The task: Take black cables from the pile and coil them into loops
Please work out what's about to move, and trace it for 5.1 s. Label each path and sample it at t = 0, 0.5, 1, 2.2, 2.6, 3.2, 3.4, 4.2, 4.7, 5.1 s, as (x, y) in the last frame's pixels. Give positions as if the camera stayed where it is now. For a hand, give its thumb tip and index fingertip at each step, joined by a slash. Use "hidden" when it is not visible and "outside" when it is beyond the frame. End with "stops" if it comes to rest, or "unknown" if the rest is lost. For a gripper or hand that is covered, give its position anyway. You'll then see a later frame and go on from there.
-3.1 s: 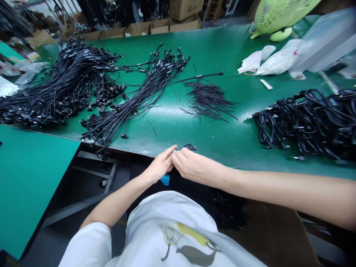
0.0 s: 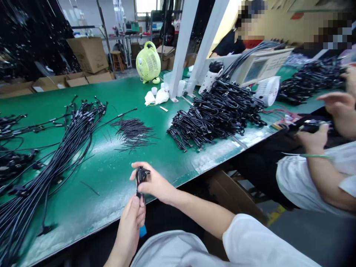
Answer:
black cable: hidden hidden hidden (25, 129) (64, 232) (56, 222) (53, 219) (88, 232) (92, 219) (101, 232)
left hand: (139, 195)/(144, 206) (95, 209)/(103, 200) (16, 212)/(25, 207) outside outside/(78, 246) outside outside/(7, 256) (91, 253)/(99, 252) (75, 235)/(96, 234) (108, 233)/(122, 239)

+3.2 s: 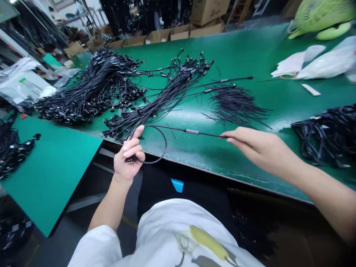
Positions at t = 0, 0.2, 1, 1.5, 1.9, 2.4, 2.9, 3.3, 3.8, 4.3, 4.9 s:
black cable: (166, 133) (165, 131) (188, 152) (186, 147) (189, 160) (197, 168) (200, 165) (174, 139) (180, 146) (190, 177) (193, 181)
left hand: (130, 137)/(134, 126) (139, 138)/(144, 134) (188, 164)/(187, 168) (177, 148)/(183, 159) (192, 163)/(194, 176) (196, 164)/(206, 183) (205, 167)/(204, 179) (176, 140)/(180, 148) (186, 148)/(182, 161) (198, 170)/(196, 181) (197, 166)/(197, 176)
right hand: (227, 142)/(219, 139) (236, 138)/(232, 134) (193, 153)/(193, 146) (195, 143)/(198, 155) (201, 139)/(190, 144) (206, 129)/(191, 144) (207, 128)/(191, 145) (180, 161)/(177, 159) (194, 164)/(178, 156) (198, 172)/(202, 169) (205, 174)/(197, 168)

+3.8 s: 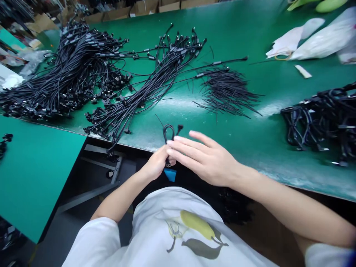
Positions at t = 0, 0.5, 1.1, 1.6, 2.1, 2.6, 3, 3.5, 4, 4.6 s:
black cable: (169, 141) (179, 173) (182, 177) (188, 179) (185, 165) (185, 167) (185, 173) (191, 171) (194, 164) (181, 139)
left hand: (174, 144)/(172, 156) (187, 167)/(186, 176) (186, 162)/(187, 170) (192, 183)/(186, 186) (176, 168)/(178, 161) (179, 159)/(182, 156) (194, 167)/(194, 180) (196, 171)/(190, 179) (192, 165)/(186, 173) (181, 144)/(180, 155)
right hand: (183, 161)/(166, 153) (188, 168)/(191, 164) (194, 169)/(186, 163) (190, 175)/(198, 174) (201, 160)/(206, 165) (199, 162)/(196, 162) (196, 164)/(194, 163) (198, 170)/(198, 168) (196, 169)/(198, 166) (239, 92)/(232, 94)

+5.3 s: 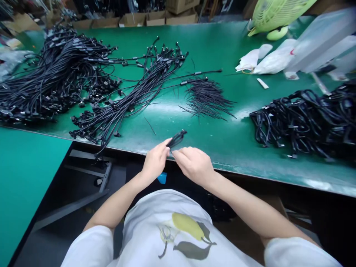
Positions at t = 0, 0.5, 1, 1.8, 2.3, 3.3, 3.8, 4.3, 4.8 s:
black cable: (174, 142) (166, 169) (170, 161) (178, 147) (172, 157) (170, 144) (183, 148) (180, 138) (192, 134)
black twist tie: (171, 151) hidden hidden (178, 147) (171, 159) (172, 151) hidden hidden hidden
left hand: (169, 149)/(175, 143) (178, 163)/(171, 167) (174, 157)/(183, 158) (173, 162)/(180, 168) (171, 165)/(179, 172) (170, 150)/(176, 146) (178, 149)/(184, 140) (179, 141)/(178, 132) (172, 143)/(171, 135)
right hand: (176, 154)/(173, 155) (177, 165)/(179, 165) (181, 158)/(183, 163) (175, 146)/(181, 156) (176, 156)/(180, 165) (176, 156)/(185, 170) (184, 149)/(185, 148) (196, 144)/(186, 134) (198, 139)/(205, 140)

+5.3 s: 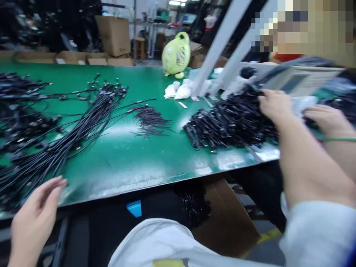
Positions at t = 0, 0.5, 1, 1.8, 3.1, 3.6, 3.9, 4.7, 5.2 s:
black cable: hidden hidden hidden outside (23, 196) outside (58, 183) (57, 184) (102, 195)
right hand: (249, 90)/(243, 92) (160, 148)/(152, 148) (102, 153)/(100, 150) (55, 146)/(53, 145) unknown

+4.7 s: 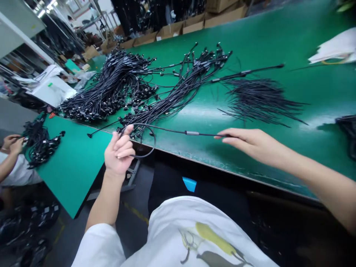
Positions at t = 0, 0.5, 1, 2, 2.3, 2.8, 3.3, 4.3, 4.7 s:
black cable: (161, 129) (192, 148) (168, 119) (201, 160) (204, 169) (204, 158) (206, 177) (216, 145) (211, 143)
left hand: (122, 131)/(132, 130) (177, 140)/(183, 147) (142, 126)/(148, 119) (204, 167)/(195, 177) (201, 164)/(203, 178) (207, 162)/(205, 169) (214, 166)/(210, 179) (215, 147)/(215, 148) (205, 149)/(211, 147)
right hand: (219, 140)/(214, 140) (215, 145)/(218, 157) (222, 149)/(224, 156) (210, 131)/(198, 142) (219, 122)/(199, 143) (219, 124)/(206, 136) (217, 170)/(219, 172) (237, 146)/(239, 149) (214, 156)/(208, 157)

